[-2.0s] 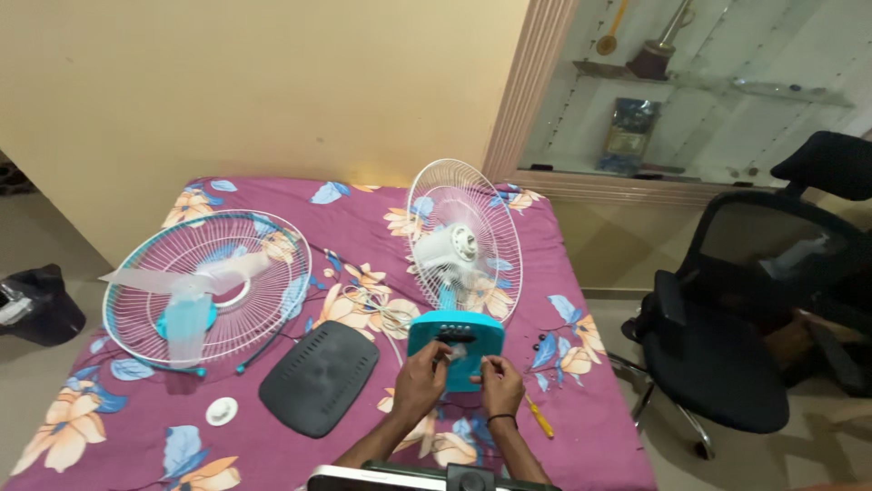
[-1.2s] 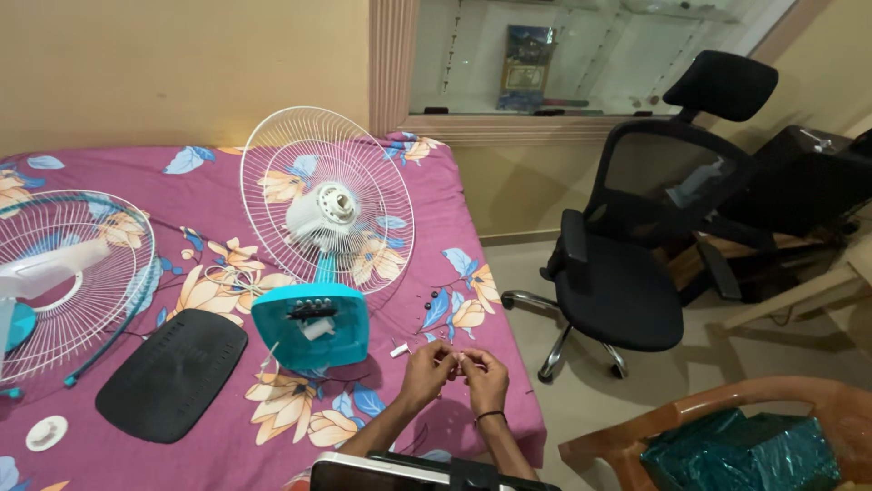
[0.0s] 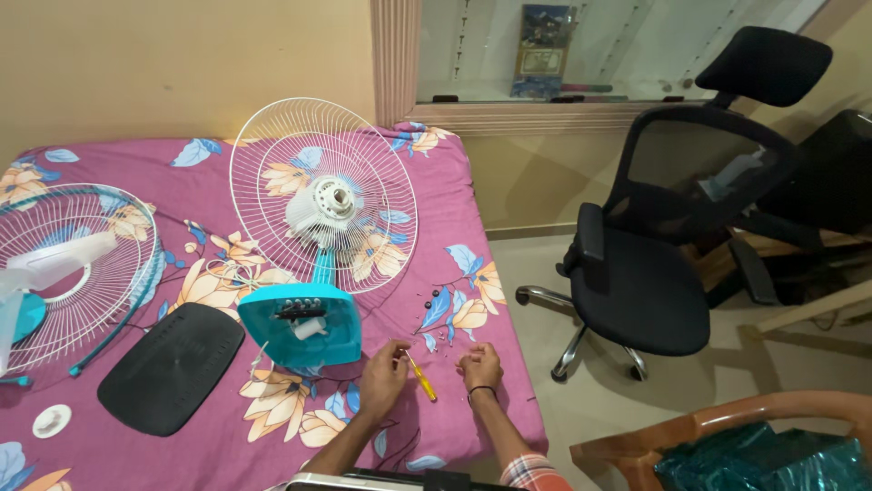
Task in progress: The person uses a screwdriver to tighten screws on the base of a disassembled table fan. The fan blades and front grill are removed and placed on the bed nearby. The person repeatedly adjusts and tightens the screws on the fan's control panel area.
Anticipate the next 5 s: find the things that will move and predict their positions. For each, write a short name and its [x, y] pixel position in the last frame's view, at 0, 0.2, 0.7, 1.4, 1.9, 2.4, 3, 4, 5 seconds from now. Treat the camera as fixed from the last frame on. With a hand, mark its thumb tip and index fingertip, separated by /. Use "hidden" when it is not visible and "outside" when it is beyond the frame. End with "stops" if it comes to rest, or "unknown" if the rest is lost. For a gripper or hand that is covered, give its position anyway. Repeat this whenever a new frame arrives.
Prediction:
yellow-handled screwdriver: [421, 378] [421, 378] [421, 378] [421, 378] [421, 378] [421, 378] [420, 369] [353, 359] [347, 356]
left hand: [406, 357]/[407, 346] [388, 353]/[390, 343] [386, 345]/[391, 336] [312, 330]/[313, 318] [284, 330]/[272, 302] [309, 324]/[311, 274] stops
right hand: [463, 357]/[469, 346] [455, 348]/[460, 342] [479, 357]/[482, 351] [387, 337]/[381, 334] [378, 340]/[373, 337] [438, 363]/[442, 353] [426, 377]/[427, 365] [359, 364]/[352, 370] [357, 361]/[346, 362]

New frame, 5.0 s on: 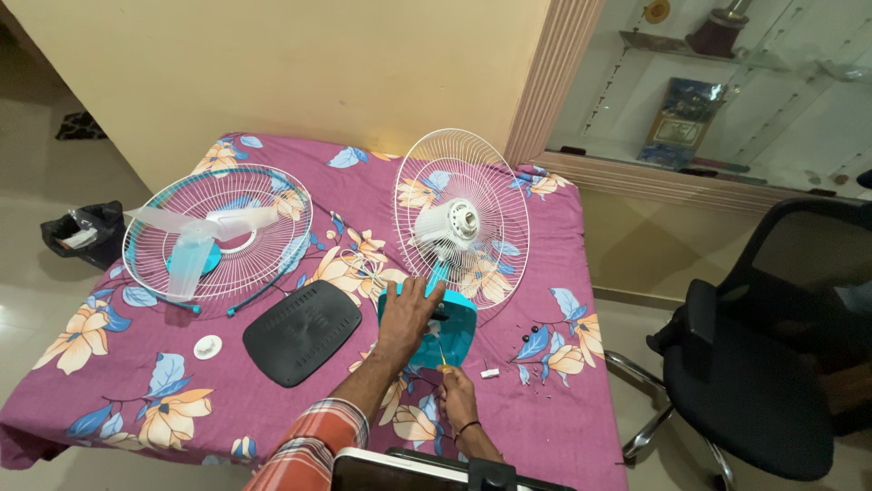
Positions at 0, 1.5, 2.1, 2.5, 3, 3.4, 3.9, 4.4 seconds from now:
yellow-handled screwdriver: [444, 363] [439, 363] [435, 362] [431, 362] [429, 359] [419, 353] [413, 369] [419, 356]
table fan body with teal base and rear grill: [441, 263] [441, 265] [439, 263] [438, 263] [428, 259] stops
left hand: [425, 327]/[441, 280] [426, 326]/[440, 280] [424, 324]/[439, 280] [415, 318]/[436, 284] [415, 314]/[437, 281] [406, 311]/[432, 280] stops
right hand: [448, 371]/[437, 369] [440, 371]/[434, 369] [431, 368]/[430, 366] [432, 364]/[423, 367] [434, 368]/[437, 369] [434, 368]/[439, 364] [434, 359]/[416, 365] [438, 362]/[426, 371]

